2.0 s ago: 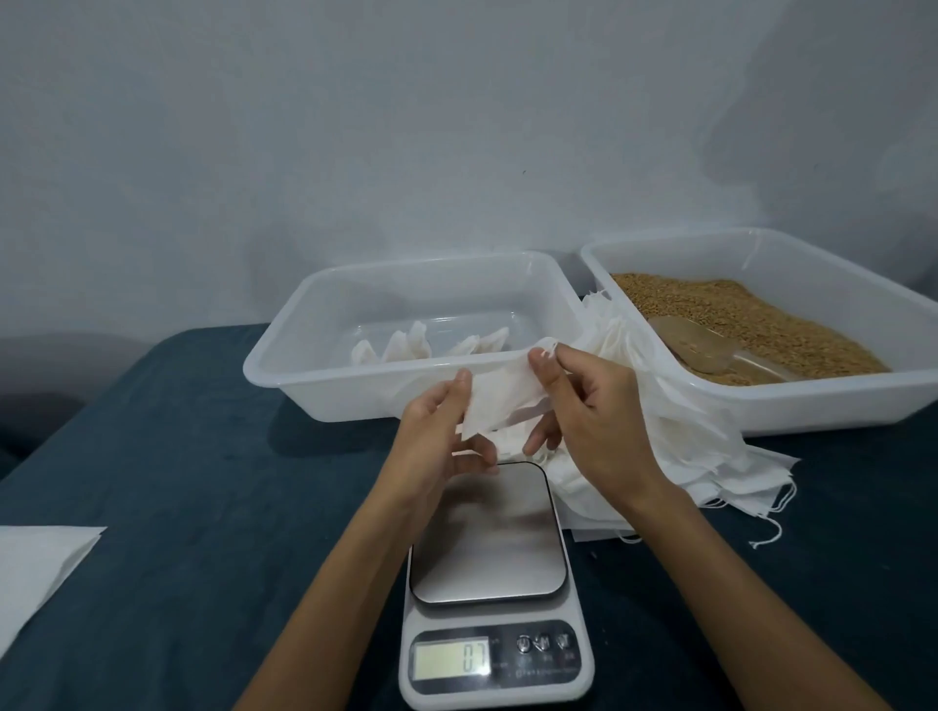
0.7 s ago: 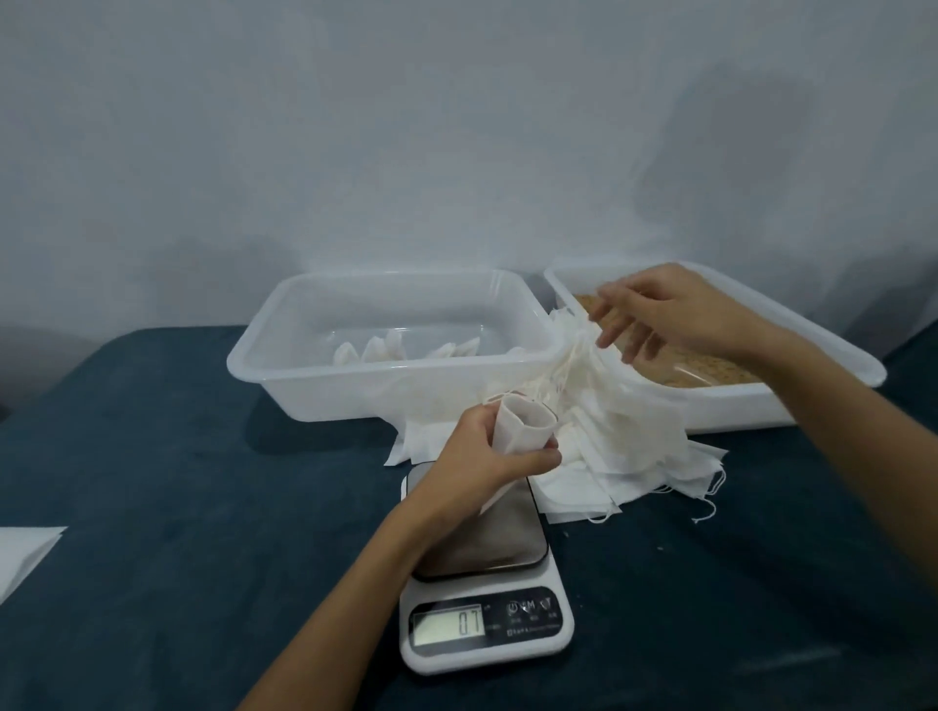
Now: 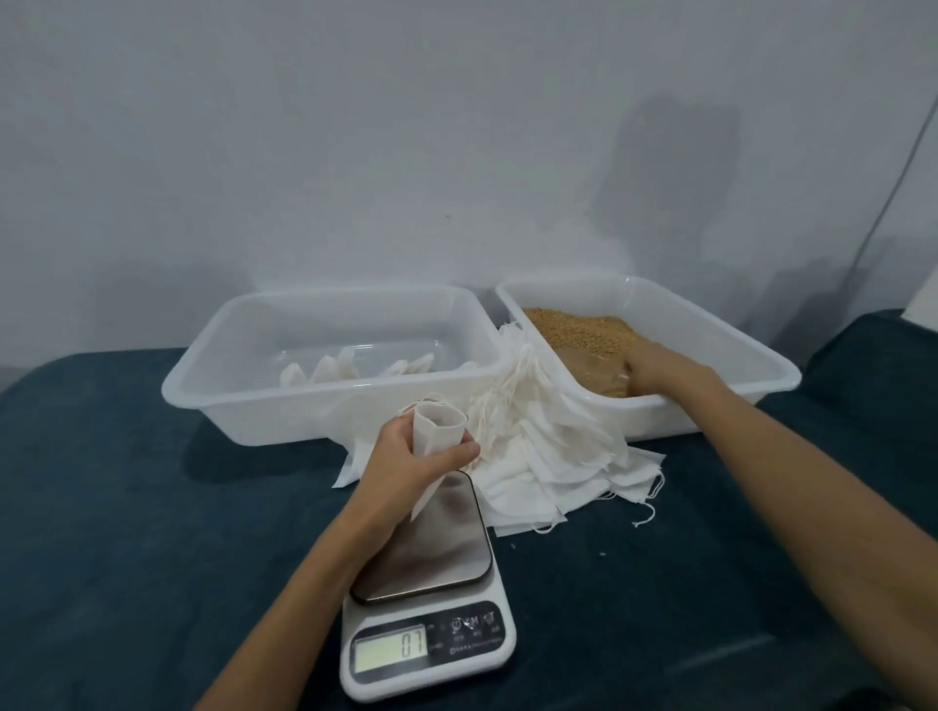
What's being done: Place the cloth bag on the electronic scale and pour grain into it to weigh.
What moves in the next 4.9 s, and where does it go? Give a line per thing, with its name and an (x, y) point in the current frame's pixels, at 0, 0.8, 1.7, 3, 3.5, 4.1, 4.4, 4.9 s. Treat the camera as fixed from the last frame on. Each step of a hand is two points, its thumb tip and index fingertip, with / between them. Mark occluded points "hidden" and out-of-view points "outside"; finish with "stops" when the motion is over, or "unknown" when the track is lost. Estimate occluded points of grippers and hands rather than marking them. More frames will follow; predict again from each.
white cloth drawstring bag: (435, 447) (435, 444) (437, 448) (434, 468) stops
clear plastic scoop: (598, 369) (611, 372) (585, 320) (515, 396) (505, 401) stops
left hand: (473, 449)/(460, 436) (470, 449)/(457, 441) (482, 448)/(470, 438) (474, 468)/(461, 463) (478, 471)/(469, 444) stops
right hand: (628, 388)/(637, 387) (653, 368)/(644, 365) (629, 335)/(627, 336) (590, 371)/(551, 344) (584, 369)/(544, 344) stops

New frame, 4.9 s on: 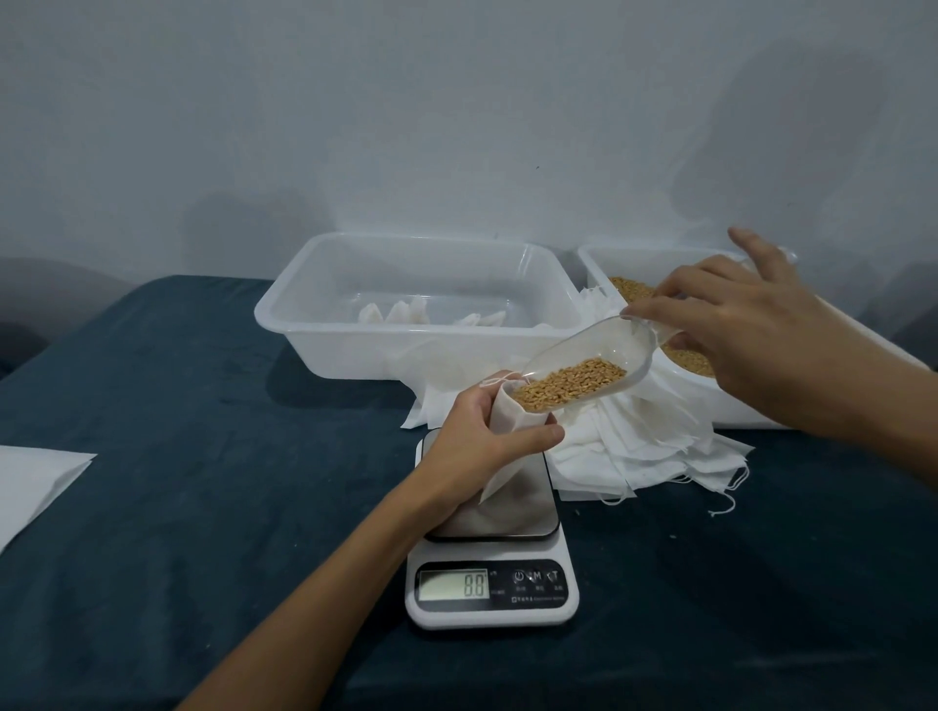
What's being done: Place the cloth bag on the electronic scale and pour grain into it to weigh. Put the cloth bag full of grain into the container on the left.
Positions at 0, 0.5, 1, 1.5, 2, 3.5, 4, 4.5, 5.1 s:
white cloth drawstring bag: (511, 428) (511, 428) (510, 429) (510, 428) (511, 429) (508, 423) (508, 418) (520, 411) (348, 293)
clear plastic scoop: (588, 365) (586, 364) (585, 361) (589, 358) (588, 358) (669, 345) (681, 351) stops
left hand: (560, 429)/(551, 399) (562, 429)/(551, 389) (560, 430)/(549, 387) (557, 430)/(549, 389) (558, 430)/(548, 391) (526, 387)/(554, 395) (519, 391)/(509, 342) (540, 401)/(550, 414) (344, 267)/(344, 274)
right hand: (686, 338)/(640, 309) (681, 335)/(638, 305) (684, 332)/(637, 299) (685, 329)/(638, 301) (685, 329)/(638, 298) (699, 343)/(712, 343) (508, 381)/(492, 397) (581, 340)/(579, 350) (628, 308)/(584, 316)

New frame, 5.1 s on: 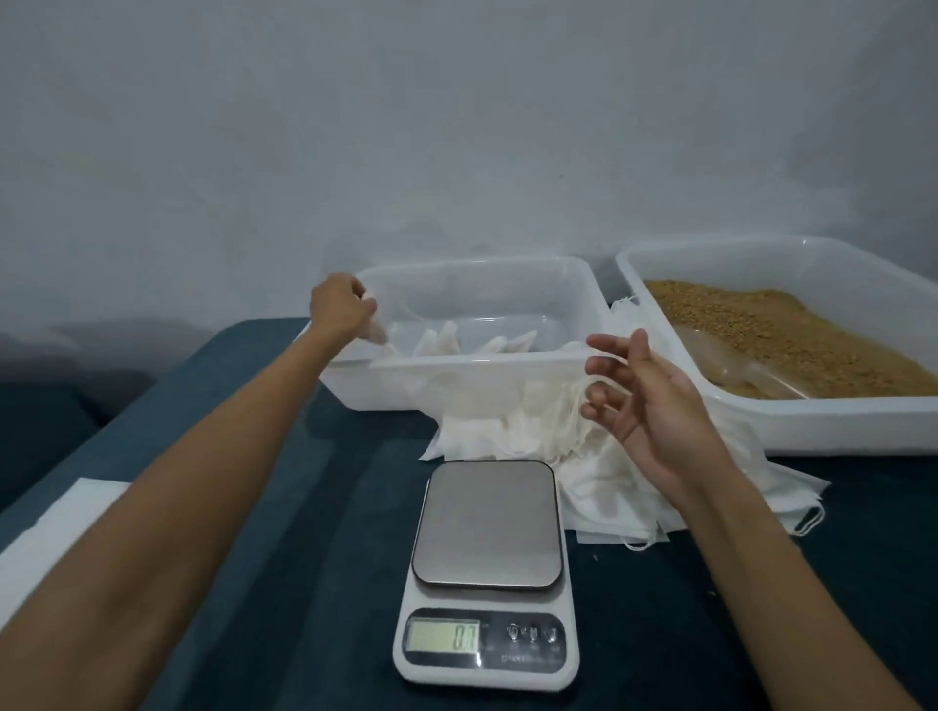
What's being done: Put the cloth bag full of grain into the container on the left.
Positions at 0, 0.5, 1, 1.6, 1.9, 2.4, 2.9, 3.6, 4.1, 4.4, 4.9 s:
white cloth drawstring bag: (369, 328) (376, 353) (376, 353) (376, 353) (376, 353) (376, 353) hidden hidden hidden hidden hidden
white cloth drawstring bag: hidden hidden hidden (513, 409) (525, 406) (496, 415) (508, 414) (509, 408) (516, 397) (516, 384) (512, 406)
left hand: (365, 304)/(366, 310) (509, 366)/(495, 377) (551, 412)/(532, 420) (494, 381)/(507, 380) (489, 403)/(503, 404) (492, 399)/(491, 408) (502, 403)/(500, 412) (489, 397)/(492, 411) (482, 412)/(492, 410) (479, 392)/(477, 393) (491, 405)/(495, 377)
right hand: (635, 327)/(586, 339) (695, 310)/(629, 346) (725, 309)/(653, 356) (537, 396)/(529, 384) (561, 392)/(566, 392) (493, 431)/(507, 421) (522, 404)/(507, 418) (533, 402)/(539, 395) (534, 386)/(521, 398) (543, 380)/(524, 382) (538, 386)/(540, 404)

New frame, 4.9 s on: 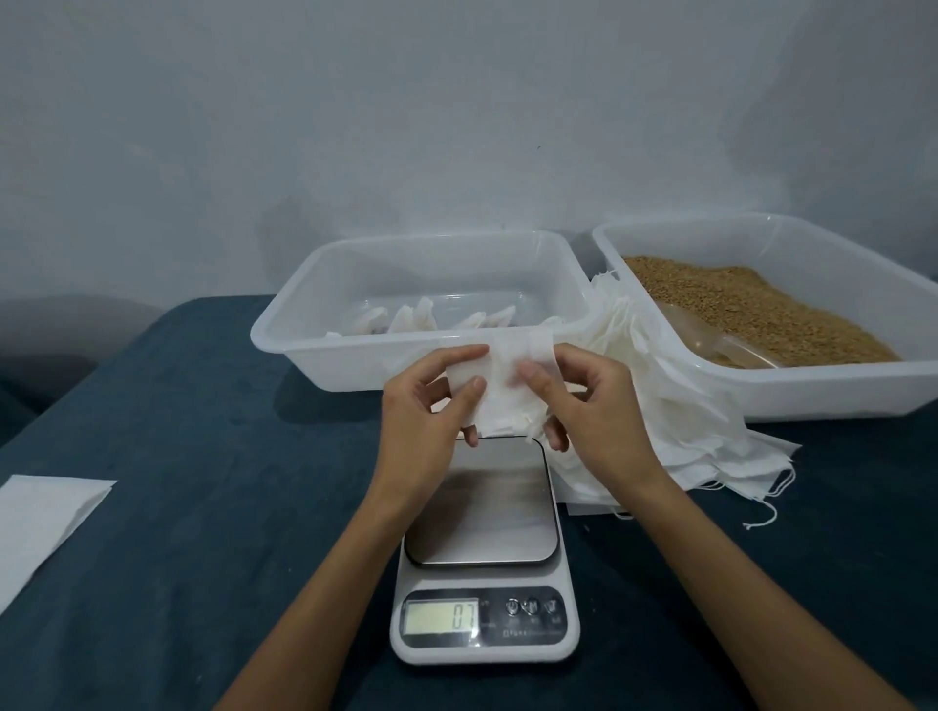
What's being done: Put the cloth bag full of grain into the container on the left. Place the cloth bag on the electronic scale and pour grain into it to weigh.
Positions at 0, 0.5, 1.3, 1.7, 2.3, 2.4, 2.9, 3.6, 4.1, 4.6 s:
white cloth drawstring bag: (503, 381) (514, 380) (508, 383) (495, 406) (532, 414) (538, 417) (522, 421) (500, 421) stops
clear plastic scoop: (706, 336) (706, 336) (706, 336) (706, 336) (706, 336) (706, 336) (706, 336) (706, 328) (733, 337) (728, 326)
left hand: (480, 381)/(484, 351) (462, 369)/(474, 348) (458, 365)/(468, 355) (443, 365)/(457, 369) (544, 449)/(560, 398) (556, 459)/(571, 401) (564, 451)/(554, 410) (549, 436)/(538, 395) (547, 429)/(536, 392) (545, 424)/(534, 390)
right hand: (530, 360)/(530, 379) (545, 346)/(523, 373) (536, 350)/(549, 401) (524, 378)/(541, 418) (517, 296)/(531, 411) (519, 304)/(535, 414) (654, 240)/(663, 272) (754, 350)/(759, 349) (805, 327)/(783, 322) (779, 343)/(775, 317)

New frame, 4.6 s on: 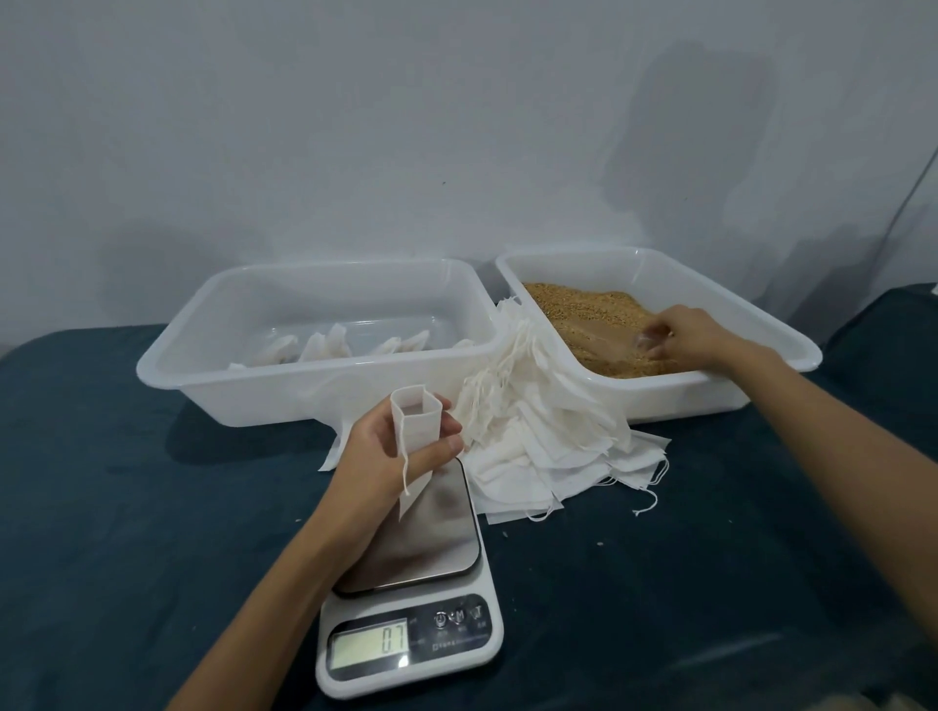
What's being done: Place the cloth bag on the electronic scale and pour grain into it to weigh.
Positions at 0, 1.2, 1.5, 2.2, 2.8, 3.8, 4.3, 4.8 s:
clear plastic scoop: (611, 343) (503, 373) (493, 373) (479, 382) stops
right hand: (650, 355)/(646, 334) (577, 358)/(547, 332) (577, 351)/(542, 329) (573, 346)/(533, 327) (565, 344)/(524, 330) stops

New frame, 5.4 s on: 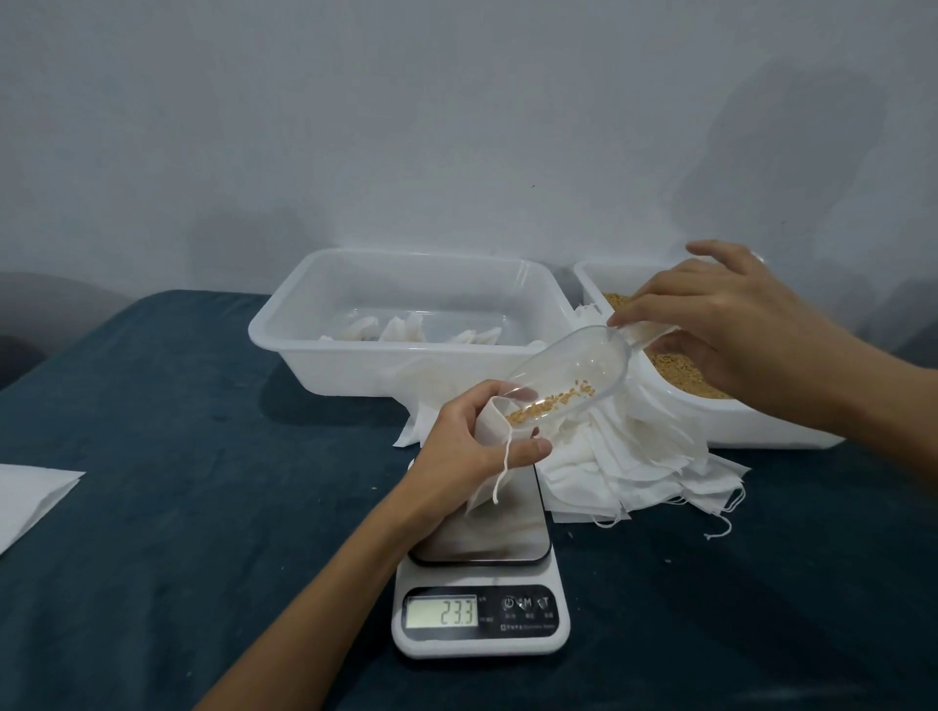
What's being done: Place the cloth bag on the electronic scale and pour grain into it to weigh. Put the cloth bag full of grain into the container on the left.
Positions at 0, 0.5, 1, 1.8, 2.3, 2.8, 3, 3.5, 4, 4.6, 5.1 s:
white cloth drawstring bag: (498, 446) (498, 445) (498, 446) (496, 446) (490, 451) (465, 412) (459, 404) (472, 410) (481, 402) (461, 366) (365, 307)
clear plastic scoop: (570, 374) (570, 372) (564, 368) (668, 304) (671, 366) stops
left hand: (552, 445)/(541, 397) (551, 447)/(538, 397) (549, 444)/(535, 395) (546, 436)/(527, 392) (536, 420)/(531, 393) (492, 401)/(486, 350) (467, 407)/(465, 338) (466, 415)/(468, 343) (476, 409)/(483, 369) (469, 353)/(466, 374) (363, 287)/(368, 305)
right hand: (663, 348)/(622, 328) (659, 333)/(623, 319) (688, 298)/(616, 306) (700, 334)/(711, 315) (712, 372)/(713, 369) (548, 366)/(555, 380) (462, 420)/(474, 421) (481, 416)/(488, 407) (524, 379)/(537, 401) (580, 348)/(559, 353) (608, 338)/(579, 346)

